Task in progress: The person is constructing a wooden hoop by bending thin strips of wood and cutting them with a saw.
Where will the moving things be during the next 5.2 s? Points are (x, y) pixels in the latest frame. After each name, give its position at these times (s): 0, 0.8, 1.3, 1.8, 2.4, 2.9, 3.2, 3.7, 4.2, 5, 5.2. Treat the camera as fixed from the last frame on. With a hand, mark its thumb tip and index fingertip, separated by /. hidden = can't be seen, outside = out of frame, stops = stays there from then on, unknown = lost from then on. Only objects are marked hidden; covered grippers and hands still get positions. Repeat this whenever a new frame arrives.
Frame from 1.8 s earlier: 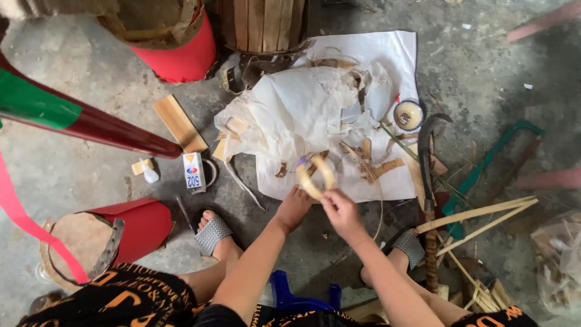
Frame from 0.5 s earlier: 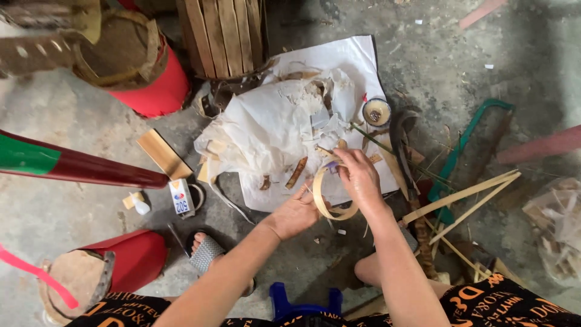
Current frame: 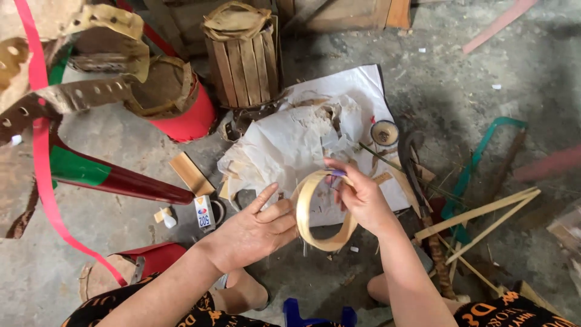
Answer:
coiled bamboo strip with purple tape: (327, 210) (313, 202) (321, 199) (319, 194) (308, 227) (304, 239) (310, 234) (302, 211) (311, 210) (324, 210) (328, 214)
left hand: (281, 224)/(299, 224) (305, 249)/(290, 163) (292, 230)/(282, 170) (278, 210)/(282, 208) (240, 178)/(248, 179) (281, 201)/(296, 226) (288, 207)/(298, 222) (260, 189)/(280, 201) (274, 194)/(298, 204) (303, 219)/(321, 216) (309, 226)/(325, 224)
right hand: (340, 187)/(327, 162) (328, 190)/(338, 152) (344, 174)/(341, 155) (349, 174)/(345, 154) (327, 201)/(312, 186) (319, 207)/(301, 198) (324, 205)/(316, 187) (337, 190)/(314, 170) (351, 174)/(336, 189) (360, 170)/(338, 165) (360, 167)/(353, 184)

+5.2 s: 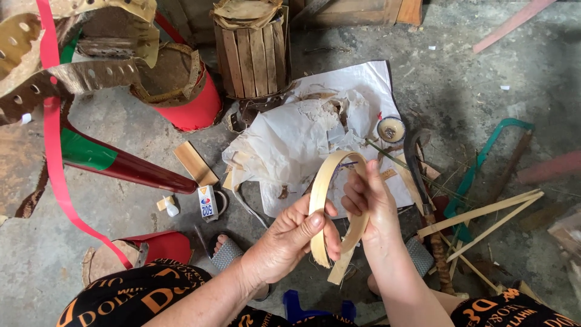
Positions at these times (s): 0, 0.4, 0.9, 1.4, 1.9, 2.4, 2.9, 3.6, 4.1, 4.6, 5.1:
coiled bamboo strip with purple tape: (339, 207) (323, 198) (308, 186) (332, 199) (334, 204) (336, 197) (330, 196) (283, 174) (297, 177) (303, 176) (294, 179)
left hand: (321, 217)/(336, 216) (307, 201)/(319, 203) (279, 179)/(294, 178) (331, 220)/(341, 217) (350, 238)/(357, 199) (355, 242)/(361, 225) (352, 241)/(358, 230) (278, 166)/(294, 163) (299, 183)/(311, 180) (302, 185)/(314, 182) (308, 192)/(320, 189)
right hand: (372, 162)/(363, 178) (353, 171)/(323, 178) (355, 184)/(345, 176) (372, 177)/(349, 171) (366, 182)/(350, 174) (354, 178)/(331, 168) (354, 192)/(323, 173) (297, 232)/(301, 191) (313, 225)/(326, 185) (323, 224)/(336, 208) (328, 218)/(323, 198)

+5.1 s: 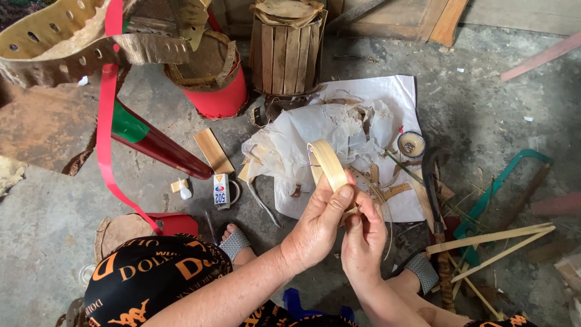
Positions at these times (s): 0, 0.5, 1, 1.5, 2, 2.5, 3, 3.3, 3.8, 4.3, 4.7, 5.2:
coiled bamboo strip with purple tape: (330, 174) (327, 173) (336, 166) (318, 154) (285, 154) (292, 165) (335, 155) (326, 162) (326, 163) (328, 171) (316, 184) (317, 176)
left hand: (348, 188)/(358, 187) (343, 187)/(365, 189) (352, 187)/(370, 192) (334, 178)/(352, 181) (297, 159)/(321, 158) (283, 156)/(301, 147) (256, 147)/(259, 121) (267, 148)/(289, 139) (270, 150)/(290, 141) (263, 142)/(304, 169) (283, 161)/(295, 187) (279, 162)/(294, 177)
right hand: (357, 218)/(351, 198) (354, 211)/(344, 195) (352, 211)/(348, 188) (345, 195)/(334, 181) (324, 174)/(316, 159) (346, 161)/(329, 172) (391, 155)/(377, 162) (383, 160)/(372, 166) (382, 158)/(372, 163) (383, 161)/(376, 167) (374, 170)/(365, 176) (377, 157)/(349, 158)

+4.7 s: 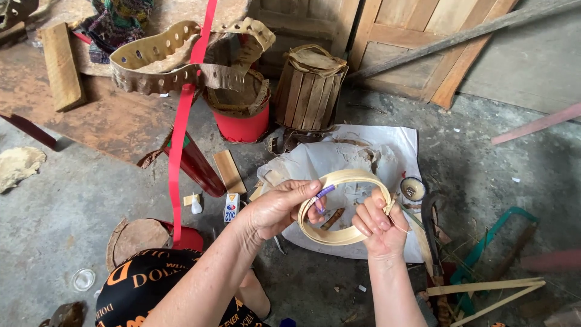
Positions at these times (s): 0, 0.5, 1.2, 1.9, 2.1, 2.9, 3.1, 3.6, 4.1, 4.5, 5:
coiled bamboo strip with purple tape: (343, 206) (344, 200) (339, 197) (341, 213) (341, 212) (343, 219) (340, 218) (344, 223) (339, 223) (336, 226) (339, 233)
left hand: (321, 182)/(326, 206) (317, 182)/(327, 197) (317, 187)/(323, 209) (328, 199)/(331, 216) (322, 196)/(324, 214) (324, 203)/(319, 219) (320, 200)/(317, 217) (319, 213)/(326, 227) (310, 198)/(320, 213) (320, 205)/(323, 219) (326, 225)/(336, 236)
right hand: (394, 201)/(384, 206) (395, 190)/(372, 188) (416, 190)/(454, 166) (369, 195)/(372, 181) (369, 196)/(370, 182) (393, 205)/(363, 190) (387, 211)/(357, 209) (388, 223)/(375, 230) (379, 227)/(366, 233) (367, 230)/(361, 212) (363, 237)/(354, 220)

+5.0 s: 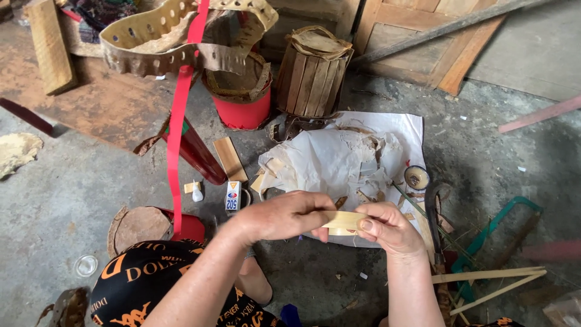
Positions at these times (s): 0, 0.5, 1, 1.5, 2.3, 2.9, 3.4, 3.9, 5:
coiled bamboo strip with purple tape: (341, 223) (351, 225) (353, 223) (300, 142) (341, 180) (349, 200) (341, 211) (338, 215) (331, 221)
left hand: (329, 215)/(339, 226) (357, 219)/(335, 232) (350, 219)/(341, 237) (255, 123)/(271, 150) (312, 160)/(316, 189) (320, 176)/(322, 205) (326, 186)/(322, 215) (326, 190)/(317, 219) (327, 199)/(321, 219)
right hand: (365, 226)/(357, 209) (372, 231)/(361, 221) (373, 226)/(362, 206) (283, 240)/(270, 237) (379, 175)/(363, 176) (396, 184)/(378, 165) (367, 194)/(378, 167) (364, 197)/(368, 172) (347, 203)/(351, 182)

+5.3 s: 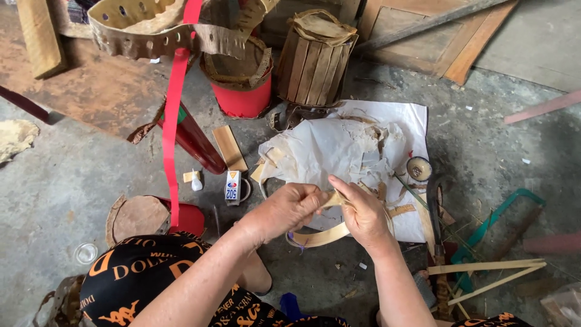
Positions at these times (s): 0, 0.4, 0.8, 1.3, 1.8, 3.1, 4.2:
coiled bamboo strip with purple tape: (322, 218) (324, 220) (326, 220) (323, 203) (321, 209) (279, 152) (274, 151)
left hand: (327, 195)/(320, 215) (322, 190)/(317, 208) (333, 188)/(314, 215) (314, 171)/(304, 191) (319, 180)/(303, 195) (214, 131)/(251, 129) (289, 162)/(283, 123)
right hand: (337, 196)/(330, 180) (340, 195)/(326, 177) (332, 196)/(324, 189) (387, 182)/(349, 175) (362, 196)/(352, 221) (425, 169)/(408, 164) (411, 186)/(417, 156)

